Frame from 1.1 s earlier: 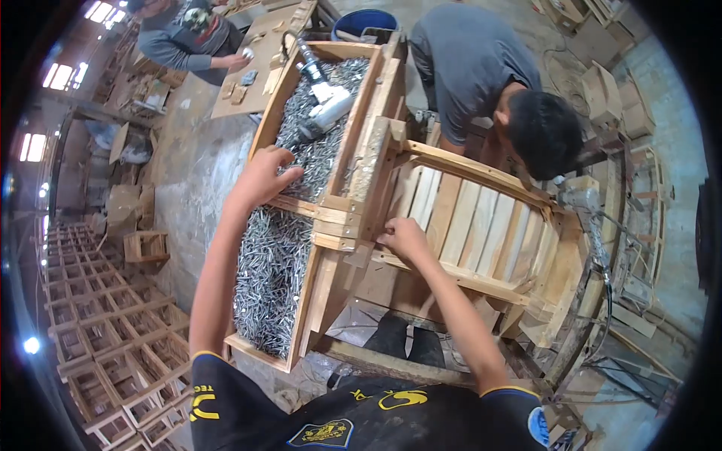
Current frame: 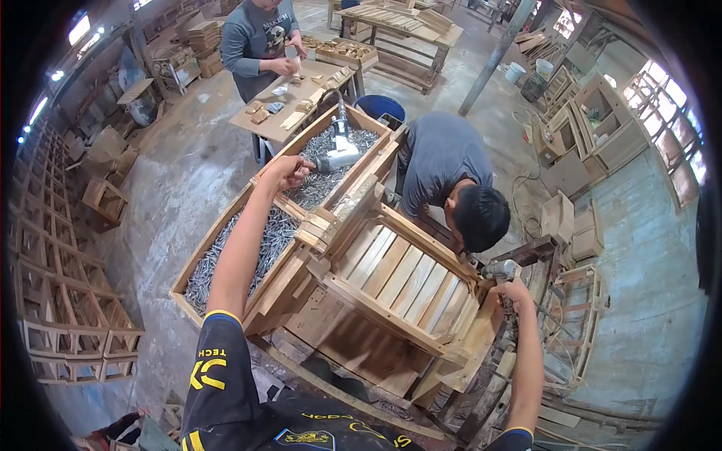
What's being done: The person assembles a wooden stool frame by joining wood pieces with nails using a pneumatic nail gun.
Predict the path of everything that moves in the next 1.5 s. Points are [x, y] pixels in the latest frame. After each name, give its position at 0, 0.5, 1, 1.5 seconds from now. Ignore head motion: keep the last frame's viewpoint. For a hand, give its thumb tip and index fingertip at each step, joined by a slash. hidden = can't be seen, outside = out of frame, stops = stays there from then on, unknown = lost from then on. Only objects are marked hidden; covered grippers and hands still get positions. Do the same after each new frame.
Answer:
silver pneumatic gun: [504, 272] [508, 375] [488, 374] [465, 321]
small metal nails: hidden hidden [462, 317] [464, 284]
left hand: [305, 161]/[312, 165] [363, 240]/[369, 246] [463, 308]/[458, 316] [467, 277]/[461, 285]
right hand: [494, 287]/[499, 286] [487, 399]/[493, 384] [467, 380]/[469, 371] [447, 321]/[449, 318]

